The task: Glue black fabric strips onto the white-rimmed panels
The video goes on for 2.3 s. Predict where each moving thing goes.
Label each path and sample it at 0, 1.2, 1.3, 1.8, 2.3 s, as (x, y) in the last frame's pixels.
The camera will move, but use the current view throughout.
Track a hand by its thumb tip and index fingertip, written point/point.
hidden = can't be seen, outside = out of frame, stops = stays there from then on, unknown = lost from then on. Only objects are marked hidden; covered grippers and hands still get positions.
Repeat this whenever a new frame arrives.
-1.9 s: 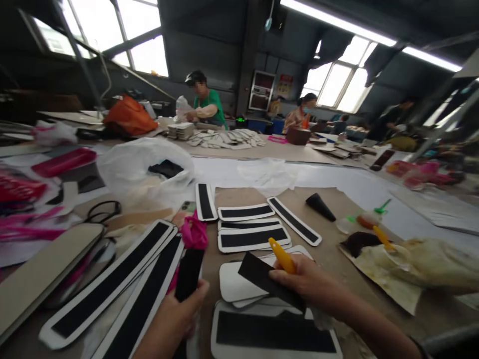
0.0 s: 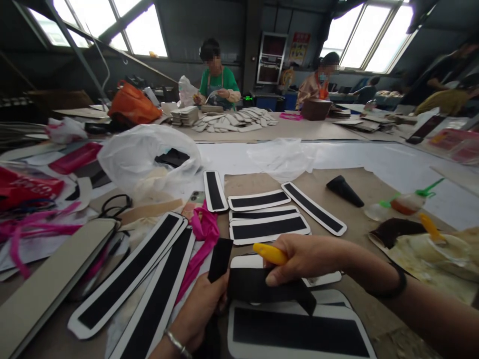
yellow-handled glue brush: (271, 254) (299, 258) (302, 255) (328, 248) (319, 247)
black fabric strip: (269, 287) (284, 277) (284, 275) stops
left hand: (237, 269)/(225, 296) (247, 274)/(231, 288) (245, 274)/(229, 289) (250, 274)/(230, 289) (250, 271)/(235, 286)
right hand: (270, 283)/(285, 277) (311, 278)/(315, 272) (314, 276)/(319, 272) (335, 262)/(331, 259) (327, 261)/(325, 259)

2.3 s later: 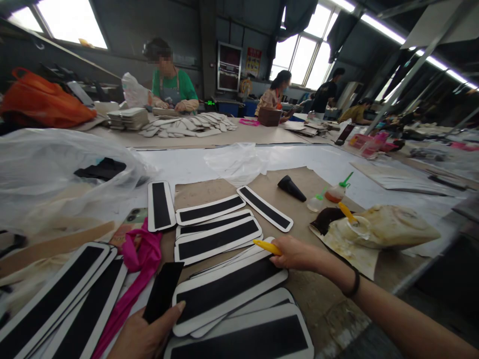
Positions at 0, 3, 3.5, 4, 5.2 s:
yellow-handled glue brush: (268, 247) (313, 214) (297, 234) (251, 273) (230, 280)
black fabric strip: (228, 285) (270, 188) (271, 198) stops
white rounded panel: (228, 286) (270, 187) (271, 198) stops
right hand: (274, 260)/(274, 258) (298, 197)/(305, 205) (292, 213)/(286, 234) (234, 269)/(242, 269) (217, 281)/(224, 281)

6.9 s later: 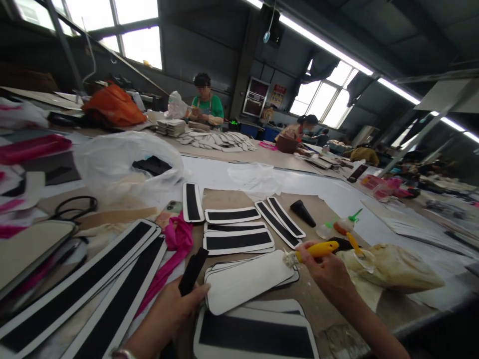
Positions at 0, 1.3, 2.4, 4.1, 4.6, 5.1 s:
yellow-handled glue brush: (312, 252) (299, 268) (220, 272) (291, 248) (315, 246) (320, 250)
bunch of black fabric strips: (193, 272) (210, 313) (201, 274) hidden (196, 276) (181, 275)
black fabric strip: hidden (257, 305) (249, 289) (250, 282) (264, 270) (259, 268)
white rounded panel: (251, 280) (253, 276) (253, 276) (251, 281) (264, 271) (259, 269)
left hand: (213, 283)/(200, 301) (227, 329)/(227, 350) (220, 283)/(211, 294) unknown
right hand: (304, 249)/(302, 253) (277, 259)/(279, 267) (224, 286)/(228, 284) (291, 250)/(292, 256) (294, 243)/(294, 248) (296, 243)/(296, 247)

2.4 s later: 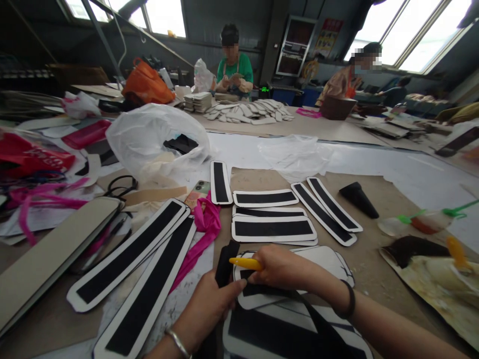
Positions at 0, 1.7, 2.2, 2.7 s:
yellow-handled glue brush: (247, 263) (339, 246) (387, 255) (406, 268)
bunch of black fabric strips: (226, 264) hidden (220, 267) (201, 270)
black fabric strip: (281, 289) (281, 276) (302, 274) (297, 277)
white rounded panel: (292, 274) (282, 277) (303, 276) (298, 280)
right hand: (251, 281)/(256, 277) (339, 249)/(340, 255) (350, 245)/(347, 250) (361, 252)/(354, 252)

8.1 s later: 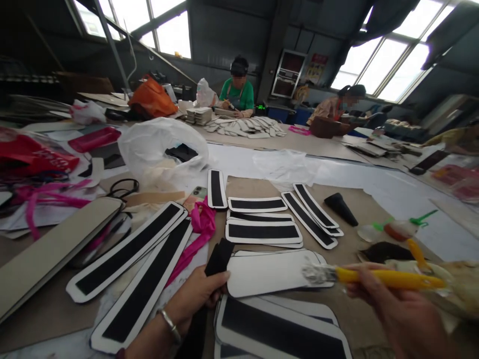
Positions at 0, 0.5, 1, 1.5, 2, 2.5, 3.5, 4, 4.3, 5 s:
yellow-handled glue brush: (402, 283) (283, 264) (299, 265) (339, 266) (355, 268) (315, 267) (352, 265) (294, 260) (272, 261) (316, 265)
bunch of black fabric strips: (219, 258) (216, 259) (217, 260) (217, 261) (210, 258) (212, 260) (217, 221) (217, 245) (221, 250) (230, 248)
white rounded panel: (275, 272) (275, 272) (275, 272) (269, 274) (272, 272) (268, 275) (261, 230) (256, 223) stops
left hand: (233, 270)/(223, 287) (230, 268)/(224, 290) (230, 267)/(223, 291) (232, 269)/(222, 291) (226, 266)/(217, 289) (229, 275)/(221, 290) (232, 230)/(226, 246) (230, 251)/(221, 274) (237, 258)/(224, 284) (243, 263)/(227, 274)

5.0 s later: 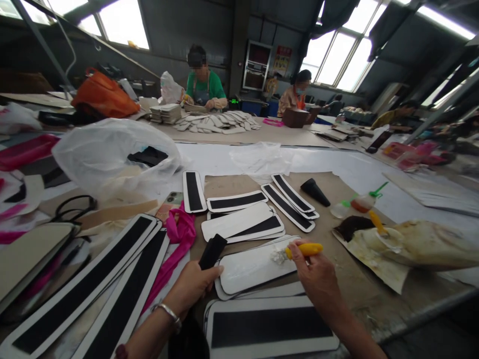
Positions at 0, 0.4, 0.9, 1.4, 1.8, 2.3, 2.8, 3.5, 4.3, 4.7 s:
yellow-handled glue brush: (296, 251) (313, 251) (324, 247) (316, 242) (324, 247) (365, 250) (347, 231) (277, 261) (234, 218) (233, 219)
bunch of black fabric strips: (212, 253) (210, 255) (211, 256) (210, 256) (209, 256) (208, 255) (203, 254) (205, 257) (188, 227) (193, 225)
white rounded panel: (260, 265) (260, 265) (260, 265) (263, 265) (269, 267) (300, 226) (305, 212) stops
left hand: (227, 265)/(211, 281) (226, 266)/(210, 285) (225, 267)/(210, 285) (224, 266)/(210, 286) (225, 263)/(210, 287) (224, 260)/(211, 285) (221, 262)/(211, 269) (216, 274)/(210, 287) (203, 230)/(201, 241) (205, 234)/(201, 246)
right hand: (291, 245)/(289, 246) (306, 244)/(304, 244) (318, 241)/(315, 241) (314, 246)/(315, 253) (312, 250)/(323, 260) (338, 228)/(344, 233) (332, 208)/(328, 224) (263, 254)/(270, 257) (232, 207)/(234, 215) (228, 211)/(231, 216)

